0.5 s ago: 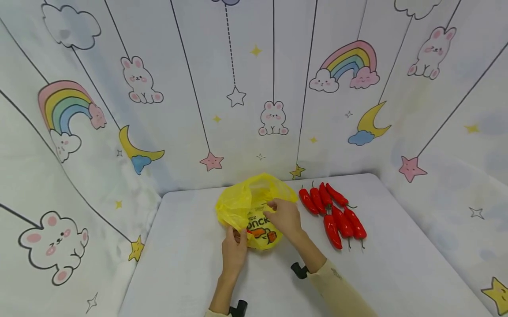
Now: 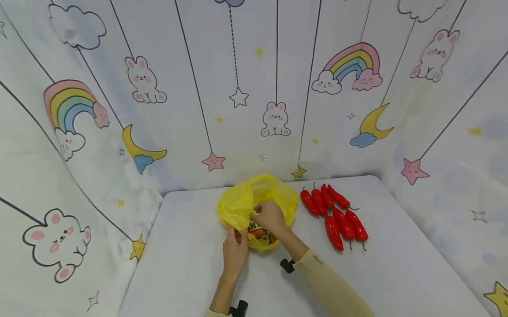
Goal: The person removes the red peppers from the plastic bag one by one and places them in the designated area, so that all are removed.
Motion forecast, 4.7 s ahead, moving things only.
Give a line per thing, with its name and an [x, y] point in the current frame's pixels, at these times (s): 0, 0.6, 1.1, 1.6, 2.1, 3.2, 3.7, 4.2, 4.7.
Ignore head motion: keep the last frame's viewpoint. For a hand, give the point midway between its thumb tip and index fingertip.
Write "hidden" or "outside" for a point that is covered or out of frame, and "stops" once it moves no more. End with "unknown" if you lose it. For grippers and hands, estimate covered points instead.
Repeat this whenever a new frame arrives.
red pepper: hidden hidden hidden hidden hidden [255, 227] [257, 223] [265, 218] [272, 217]
right hand: [254, 214] [251, 220] [252, 225] [251, 226] [251, 225] [251, 220] [256, 217] [264, 215] [271, 213]

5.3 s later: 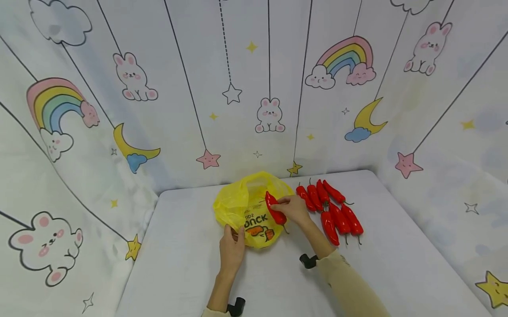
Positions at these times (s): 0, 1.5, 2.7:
red pepper: [275, 210] [313, 220] [320, 224]
right hand: [276, 205] [317, 212] [325, 221]

